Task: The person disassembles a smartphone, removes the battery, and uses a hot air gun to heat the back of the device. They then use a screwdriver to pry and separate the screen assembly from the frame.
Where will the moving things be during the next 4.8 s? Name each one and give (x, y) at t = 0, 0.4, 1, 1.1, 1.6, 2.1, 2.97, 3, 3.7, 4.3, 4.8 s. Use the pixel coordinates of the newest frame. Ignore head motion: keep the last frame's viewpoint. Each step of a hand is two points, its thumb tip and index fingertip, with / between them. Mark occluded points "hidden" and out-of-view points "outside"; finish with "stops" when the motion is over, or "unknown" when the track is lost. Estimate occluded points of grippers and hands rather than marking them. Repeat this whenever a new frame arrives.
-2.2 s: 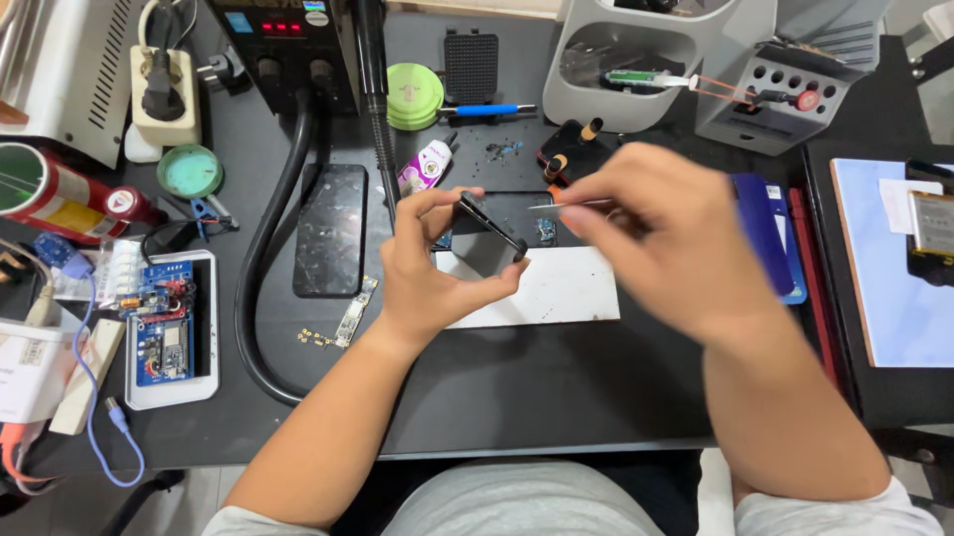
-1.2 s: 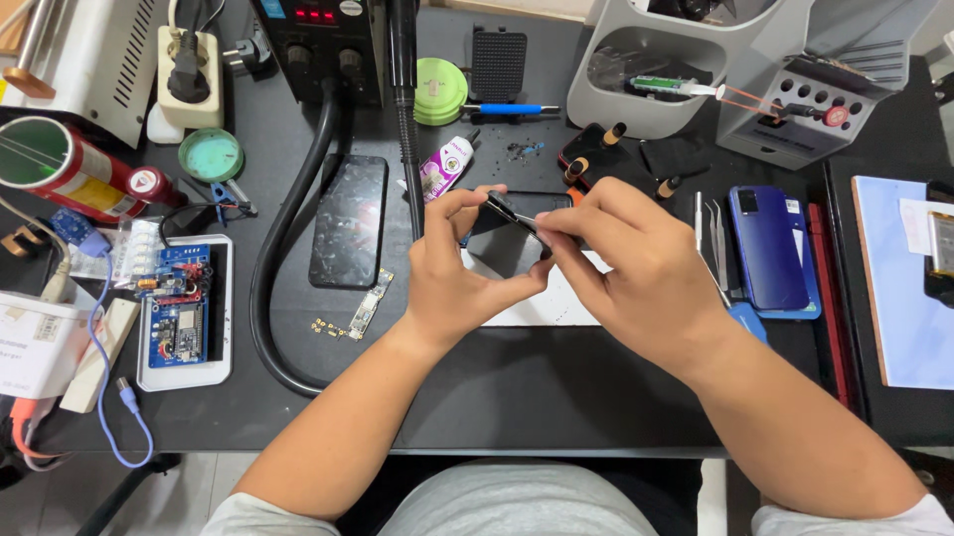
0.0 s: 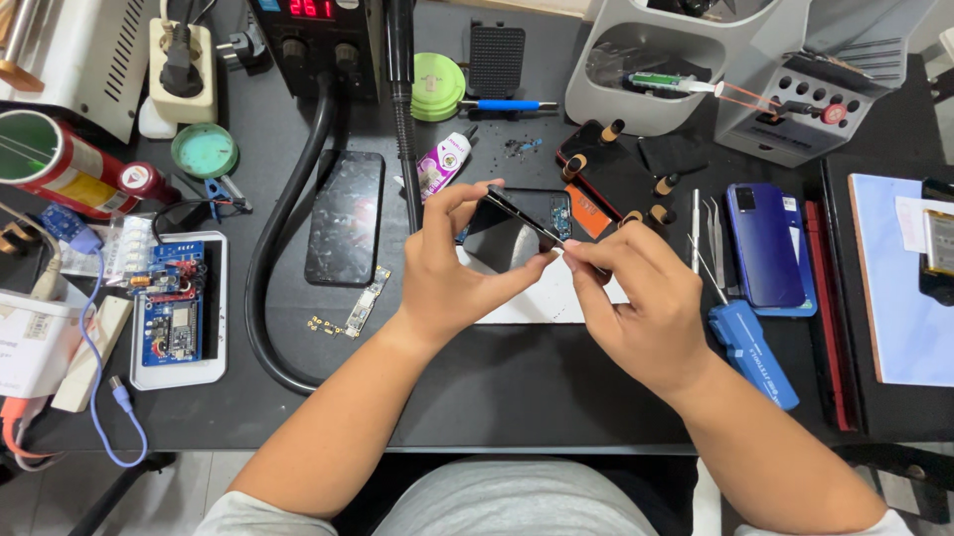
black smartphone frame: (516, 228) (522, 227) (525, 229) (525, 230) (526, 228) (525, 228) (525, 227) (524, 227) (487, 203) (485, 215) (489, 207)
phone screen panel with orange flex cable: (504, 241) (508, 237) (514, 241) (514, 242) (515, 241) (514, 242) (515, 242) (514, 242) (482, 215) stops
thin metal pry blade: (560, 249) (569, 250) (565, 264) (564, 268) (560, 280) hidden hidden hidden (524, 283) (542, 287) (541, 283)
left hand: (544, 252)/(479, 185) (534, 245)/(481, 185) (553, 252)/(488, 190) (555, 258)/(489, 193) (563, 254)/(490, 190) (561, 253)/(488, 189) (558, 251)/(487, 184) (557, 251)/(487, 184) (517, 213)/(443, 157) (438, 162)/(413, 156) (429, 160)/(416, 160)
right hand: (571, 261)/(574, 244) (571, 264)/(578, 249) (565, 271)/(574, 261) (565, 274)/(574, 263) (561, 281)/(565, 273) (551, 289)/(555, 287) (534, 300)/(536, 298) (534, 300)/(536, 299) (527, 294)/(527, 291) (546, 290)/(552, 291) (542, 286)/(553, 286)

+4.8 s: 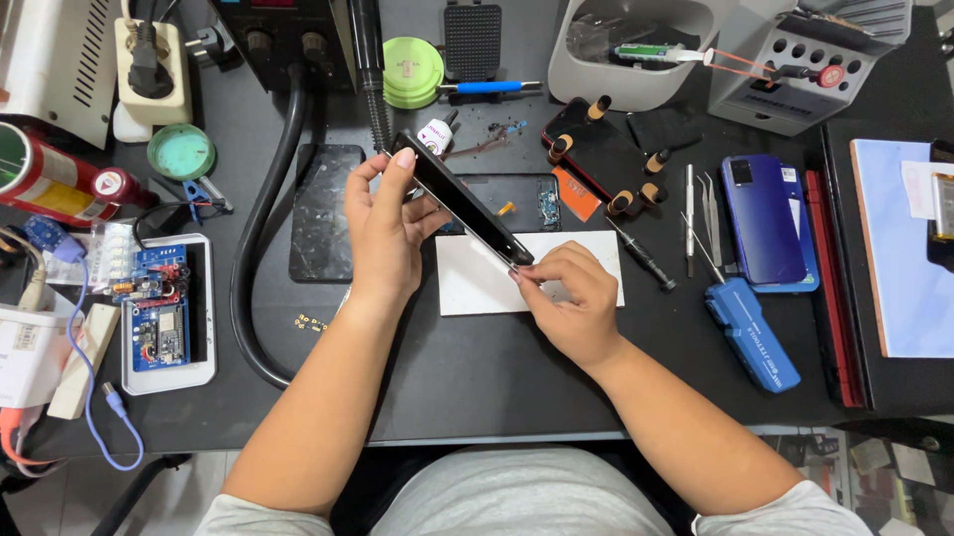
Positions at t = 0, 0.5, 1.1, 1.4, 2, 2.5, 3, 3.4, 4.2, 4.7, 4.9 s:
black smartphone frame: (465, 199) (468, 203) (444, 186) (466, 208) (496, 240) (494, 237) (496, 229) (495, 232) (501, 226) (505, 223) (508, 221)
phone screen panel with orange flex cable: (455, 211) (456, 214) (435, 199) (456, 216) (488, 247) (486, 246) (485, 240) (484, 243) (477, 241) (469, 239) (467, 236)
thin metal pry blade: (514, 271) (517, 271) (670, 199) (692, 202) (691, 216) stops
left hand: (402, 158)/(393, 157) (420, 163)/(401, 151) (379, 150)/(372, 148) (424, 160)/(404, 143) (483, 190)/(461, 167) (479, 189)/(461, 169) (476, 181)/(464, 166) (474, 181)/(463, 167) (465, 167)/(469, 156) (455, 161)/(473, 152) (447, 161)/(474, 151)
right hand: (519, 273)/(529, 273) (518, 275)/(531, 279) (674, 217)/(686, 211) (662, 198)/(677, 185) (498, 282)/(485, 206) (500, 280)/(484, 206) (507, 272)/(485, 201) (507, 273)/(484, 202) (516, 258)/(487, 196) (521, 249)/(490, 201) (524, 245)/(492, 202)

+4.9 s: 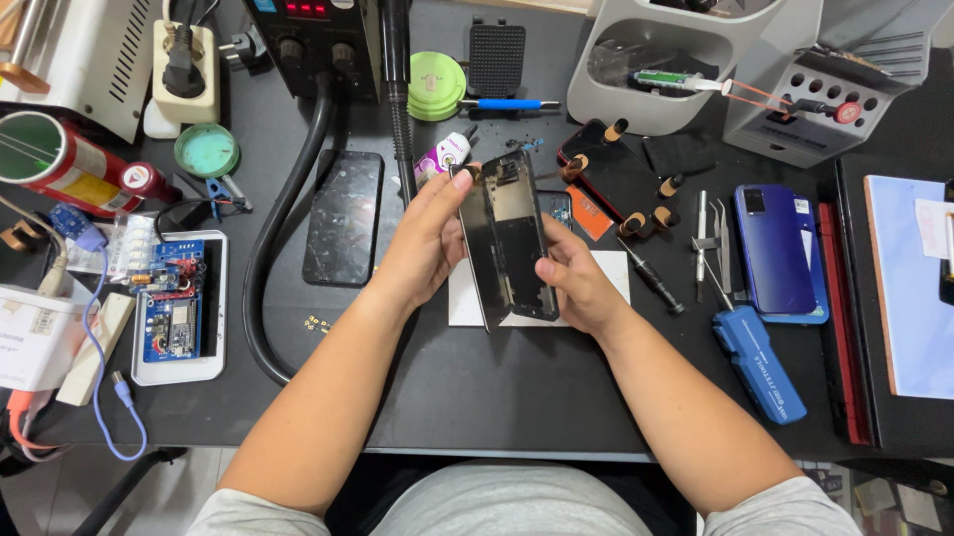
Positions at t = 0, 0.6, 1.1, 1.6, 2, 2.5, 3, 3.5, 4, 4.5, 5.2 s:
black smartphone frame: (519, 235) (535, 222) (532, 222) (507, 239) (514, 235) (511, 233) (512, 234) (526, 227) (538, 218) (540, 215) (554, 210)
phone screen panel with orange flex cable: (477, 247) (469, 233) (467, 237) (465, 257) (468, 261) (467, 256) (464, 254) (462, 243) (470, 223) (468, 223) (460, 213)
left hand: (462, 172)/(489, 164) (426, 151)/(489, 168) (437, 160)/(454, 140) (481, 204)/(479, 184) (469, 193)/(463, 188) (469, 198)/(474, 190) (485, 207)/(465, 214) (466, 204)/(427, 135) (465, 178)/(468, 148) (469, 181)/(472, 143) (449, 180)/(459, 152)
right hand: (533, 261)/(503, 215) (563, 230)/(518, 215) (557, 231)/(512, 216) (506, 267)/(491, 213) (525, 256)/(495, 220) (520, 257)/(493, 218) (523, 259)/(493, 225) (549, 240)/(508, 222) (563, 229)/(518, 212) (546, 232)/(522, 210) (549, 230)/(528, 198)

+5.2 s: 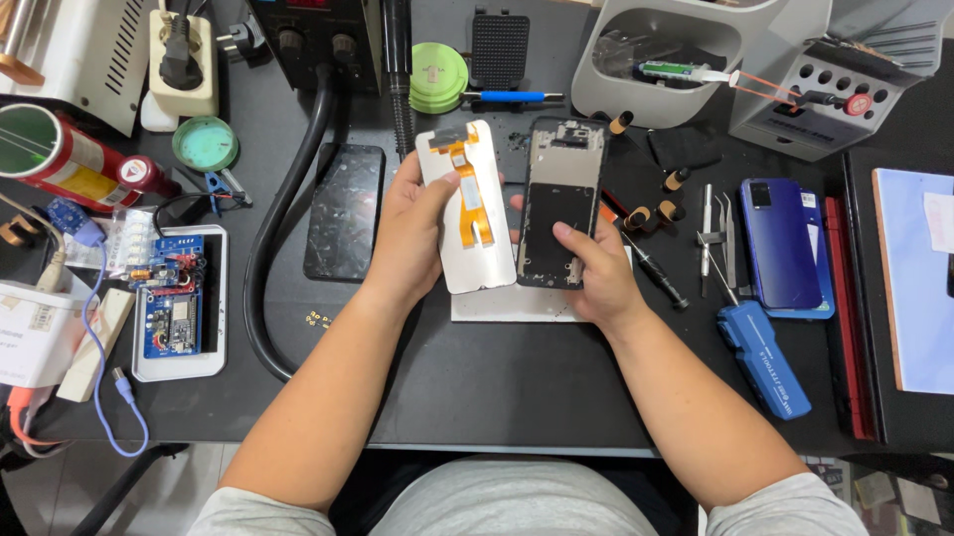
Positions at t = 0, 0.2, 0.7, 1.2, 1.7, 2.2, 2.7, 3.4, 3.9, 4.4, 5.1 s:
black smartphone frame: (560, 204) (582, 192) (601, 185) (597, 187) (593, 191) (601, 190) (627, 187) (548, 205) (488, 204) (485, 205) (514, 214)
phone screen panel with orange flex cable: (467, 207) (453, 194) (455, 195) (472, 218) (473, 223) (475, 228) (498, 259) (494, 301) stops
blue electric rotary tool with metal shaft: (763, 359) (763, 359) (763, 359) (763, 359) (763, 359) (763, 359) (763, 359) (763, 359) (763, 359) (758, 360) (738, 305)
left hand: (455, 174)/(465, 145) (433, 162)/(439, 129) (438, 158)/(431, 131) (472, 176)/(457, 138) (472, 176)/(466, 145) (477, 178)/(481, 151) (512, 229)/(517, 196) (482, 174)/(530, 172) (445, 168)/(513, 166) (461, 189)/(503, 165) (489, 191)/(483, 171)
right hand: (556, 224)/(535, 192) (574, 212)/(554, 180) (584, 210)/(571, 170) (595, 205)/(575, 168) (638, 193)/(574, 163) (651, 198)/(575, 169) (648, 195)/(629, 154) (546, 221)/(583, 163) (604, 248)/(621, 198) (726, 360)/(766, 316) (717, 293)/(751, 250)

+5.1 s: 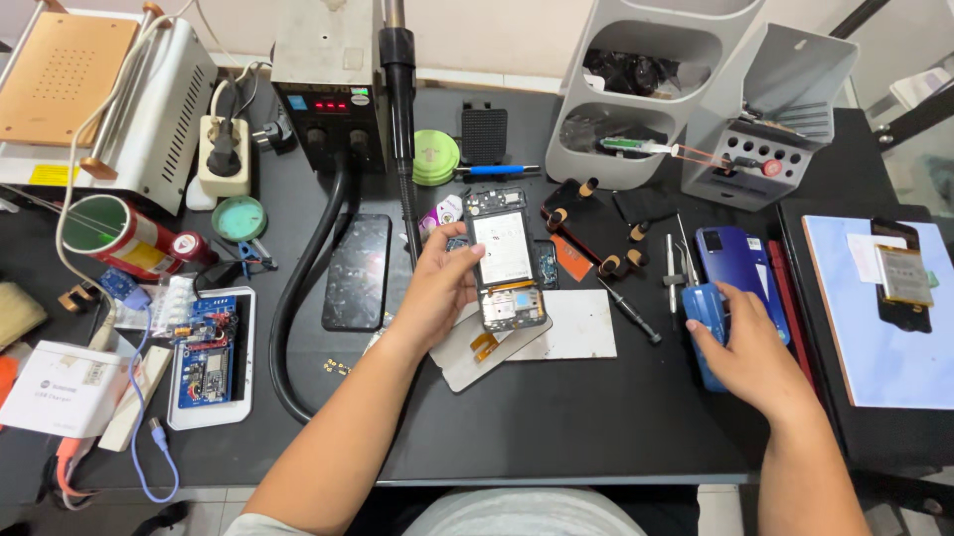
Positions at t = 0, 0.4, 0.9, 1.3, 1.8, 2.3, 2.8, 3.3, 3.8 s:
black smartphone frame: (504, 259) (499, 258) (511, 287) (504, 236) (507, 233) (511, 234) (458, 226) (497, 245) (501, 246)
blue electric rotary tool with metal shaft: (710, 331) (669, 307) (586, 280) (583, 281) (582, 285) (584, 288) (575, 294) (521, 369) (526, 365)
left hand: (480, 240)/(475, 223) (479, 244)/(474, 224) (474, 245)/(496, 243) (466, 237)/(479, 222) (489, 258)/(484, 225) (494, 264)/(488, 231) (476, 243)/(460, 203) (509, 267)/(509, 234) (510, 269)/(509, 236)
right hand: (693, 323)/(719, 282) (683, 269)/(654, 247) (557, 256)/(571, 235) (559, 265)/(576, 249) (556, 276)/(576, 257) (559, 278)/(582, 259) (613, 289)/(582, 260) (530, 347)/(500, 329) (534, 336)/(506, 321)

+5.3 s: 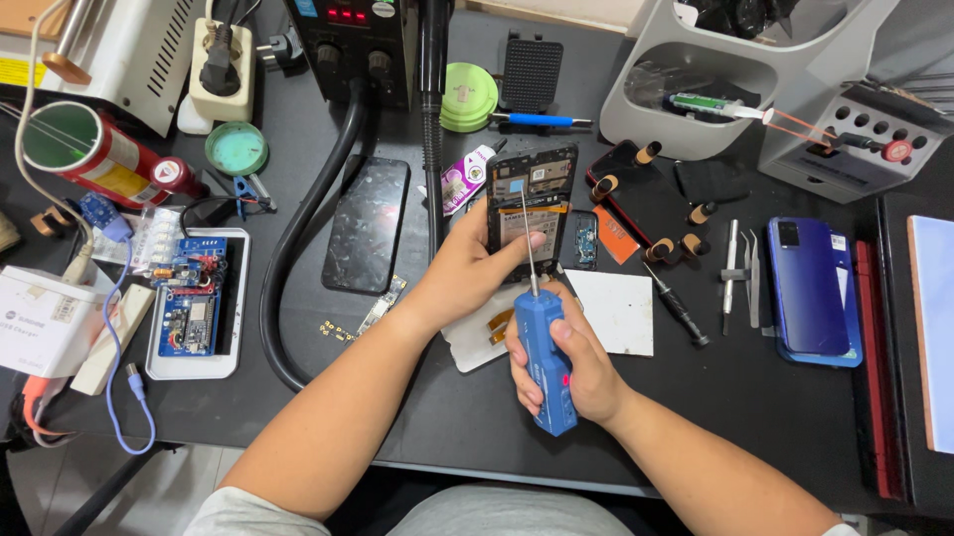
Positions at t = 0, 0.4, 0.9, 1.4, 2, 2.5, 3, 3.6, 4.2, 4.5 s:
black smartphone frame: (529, 210) (518, 209) (508, 202) (482, 202) (440, 185) (414, 177) (406, 176) (408, 175) (402, 174) (447, 185)
blue electric rotary tool with metal shaft: (546, 362) (572, 356) (584, 345) (621, 285) (597, 293) (605, 286) (603, 274) (605, 278) (602, 284) (609, 286)
left hand: (538, 240)/(539, 197) (533, 233)/(540, 186) (521, 220)/(522, 176) (458, 185)/(506, 171) (417, 176)/(479, 142) (344, 173)/(441, 124) (329, 183)/(445, 127) (333, 180)/(455, 134) (326, 178)/(447, 132) (388, 153)/(494, 156)
right hand: (559, 320)/(524, 307) (601, 335)/(553, 293) (617, 329)/(572, 276) (605, 298)/(627, 227) (576, 312)/(591, 256) (584, 304)/(597, 247) (588, 301)/(595, 242) (587, 299)/(598, 242) (584, 308)/(591, 248) (592, 309)/(596, 253)

